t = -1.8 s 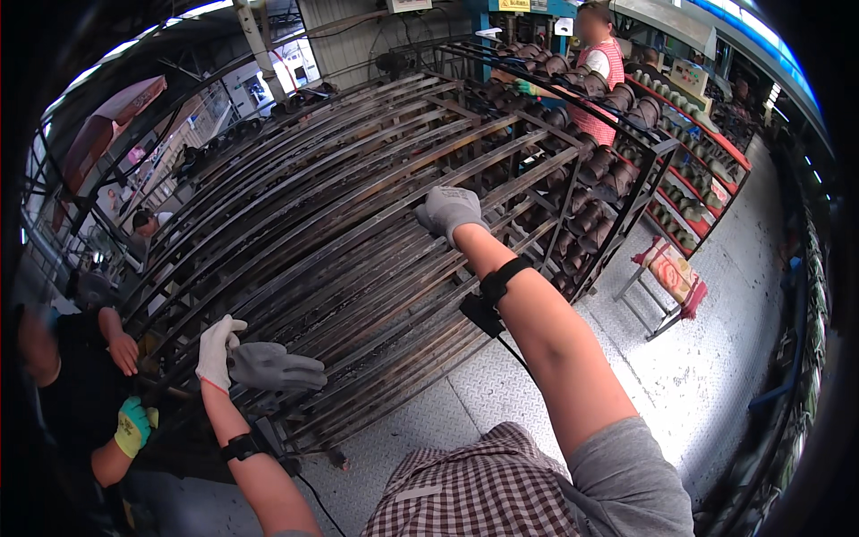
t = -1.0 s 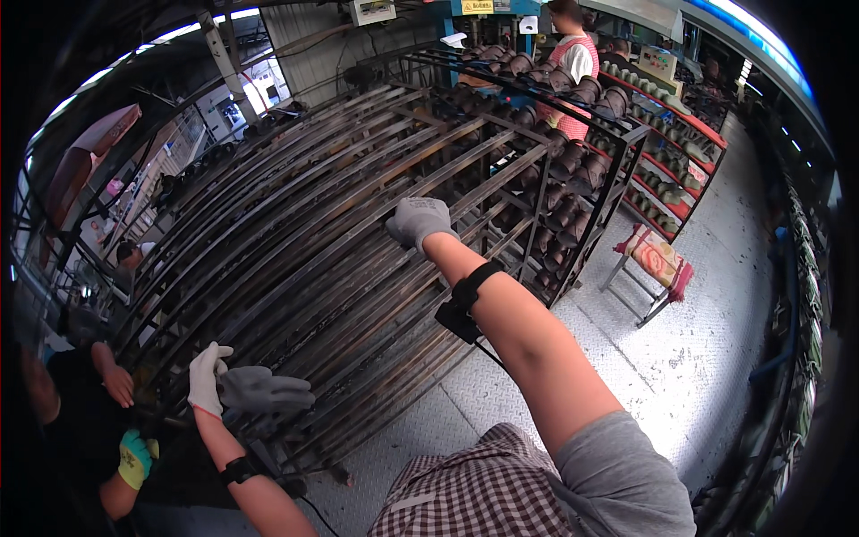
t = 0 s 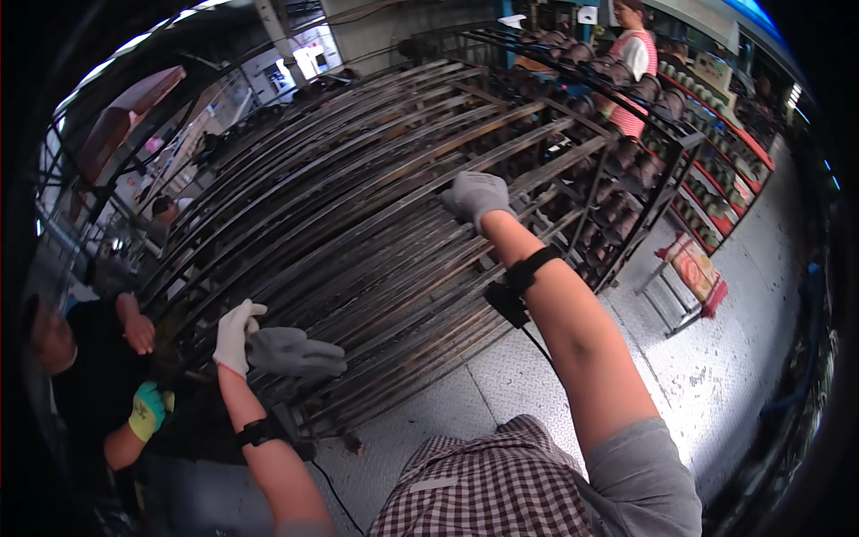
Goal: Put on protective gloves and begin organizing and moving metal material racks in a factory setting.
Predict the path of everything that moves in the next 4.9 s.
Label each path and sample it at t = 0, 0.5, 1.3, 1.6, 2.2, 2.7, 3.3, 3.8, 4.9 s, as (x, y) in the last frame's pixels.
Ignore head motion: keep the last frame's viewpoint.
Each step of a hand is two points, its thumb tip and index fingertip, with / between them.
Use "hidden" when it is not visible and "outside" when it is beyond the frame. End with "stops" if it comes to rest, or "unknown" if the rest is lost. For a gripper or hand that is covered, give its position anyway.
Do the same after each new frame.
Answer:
gray work glove: (293, 353) (290, 354) (274, 355) stops
right hand: (454, 198)/(460, 200) (455, 196)/(459, 196) (444, 195)/(447, 194) stops

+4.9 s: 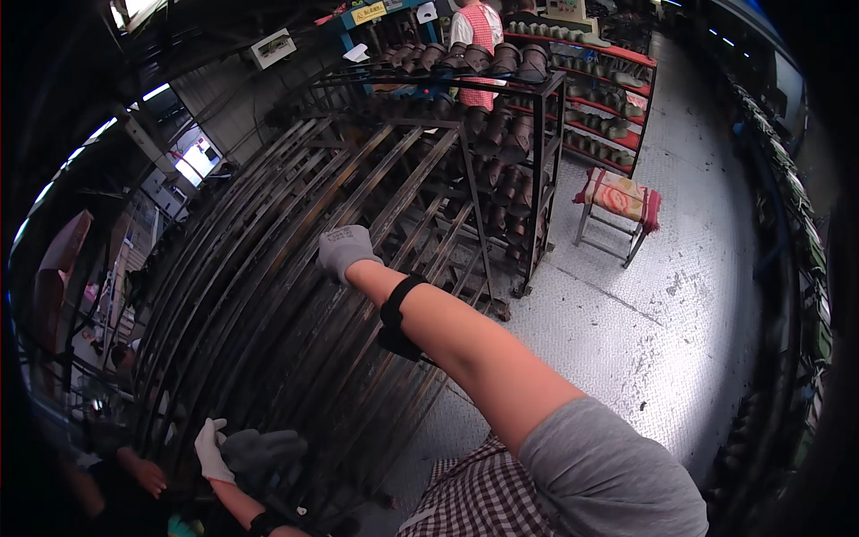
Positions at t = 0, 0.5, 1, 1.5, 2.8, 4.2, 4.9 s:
gray work glove: (260, 450) (262, 449) (260, 449) (260, 450) (262, 451) (268, 443) (272, 432)
white knit glove with orange cuff: (211, 450) (211, 450) (211, 449) (211, 450) (210, 449) (218, 448) (223, 438)
right hand: (329, 259)/(334, 256) (328, 257)/(334, 255) (328, 258)/(334, 255) (328, 257)/(334, 255) (330, 257)/(335, 255) (335, 250)/(349, 246) (333, 252)/(349, 237)

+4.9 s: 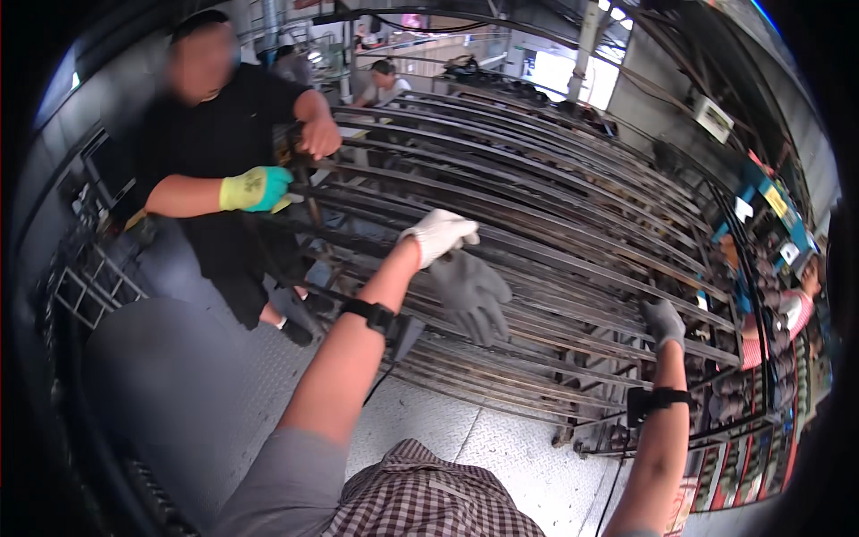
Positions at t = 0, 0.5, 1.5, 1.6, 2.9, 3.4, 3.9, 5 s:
gray work glove: (471, 291) (477, 295) (479, 295) (479, 295) (539, 202) (538, 213) stops
white knit glove with orange cuff: (439, 235) (449, 241) (454, 243) (456, 242) (501, 197) (497, 208) stops
left hand: (477, 226)/(475, 242) (484, 236)/(482, 249) (492, 236)/(492, 247) (493, 235)/(494, 246) (528, 202)/(524, 193) (520, 216)/(510, 206) (526, 216)/(513, 211) (528, 214)/(514, 209)
right hand: (642, 299)/(650, 306) (648, 303)/(656, 305) (650, 303)/(663, 310) (650, 303)/(663, 310) (654, 309)/(657, 317) stops

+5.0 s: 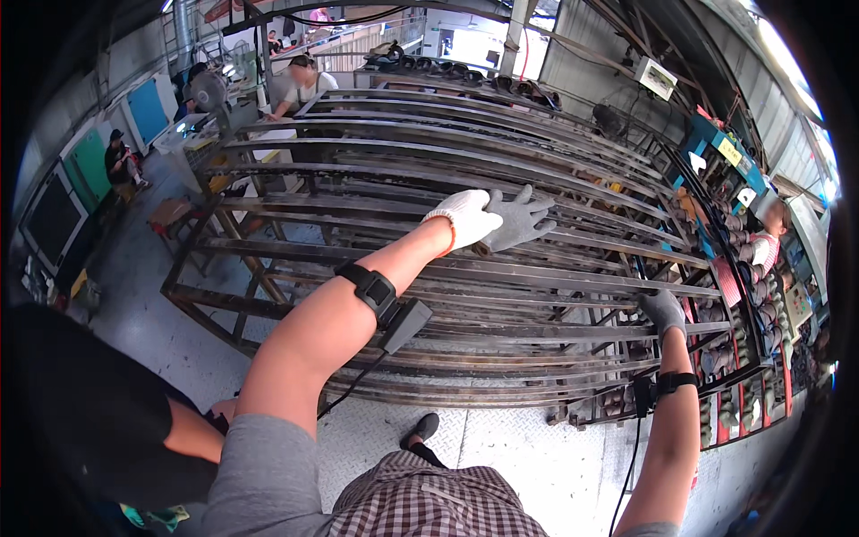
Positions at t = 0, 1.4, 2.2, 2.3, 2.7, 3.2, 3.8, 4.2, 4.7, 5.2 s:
gray work glove: (517, 219) (533, 217) (633, 444) (621, 439) (628, 464) (666, 490) hidden hidden hidden hidden
white knit glove with orange cuff: (463, 219) (488, 211) (569, 451) (566, 460) (577, 489) (634, 484) hidden hidden hidden hidden
left hand: (501, 221)/(480, 217) (544, 207)/(538, 196) (635, 452)/(648, 391) (629, 470)/(637, 393) (634, 499)/(655, 423) (514, 514)/(525, 501) unknown
right hand: (643, 298)/(650, 300) (643, 296)/(650, 280) (647, 443)/(642, 383) (642, 426)/(637, 385) (655, 440)/(660, 407) (704, 470)/(709, 456) (677, 509)/(682, 494) (657, 518)/(664, 502) (651, 519)/(666, 501) (636, 518)/(663, 501)

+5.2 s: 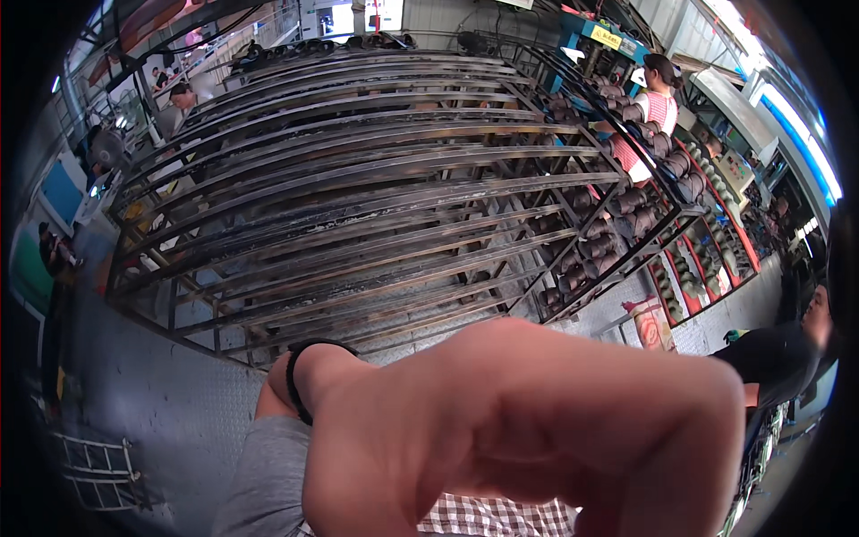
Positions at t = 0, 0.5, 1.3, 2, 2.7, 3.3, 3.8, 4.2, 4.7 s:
gray work glove: hidden (608, 404) (587, 413) (546, 403) (516, 401) stops
white knit glove with orange cuff: hidden (585, 386) (568, 392) (527, 390) (500, 388) stops
right hand: (582, 392)/(609, 368) (569, 393)/(598, 363) (617, 381)/(614, 372) (571, 372)/(563, 367) (536, 366)/(535, 368) (531, 364)/(529, 366) (533, 364)/(534, 364) (531, 367)/(535, 378) (528, 364)/(531, 364)

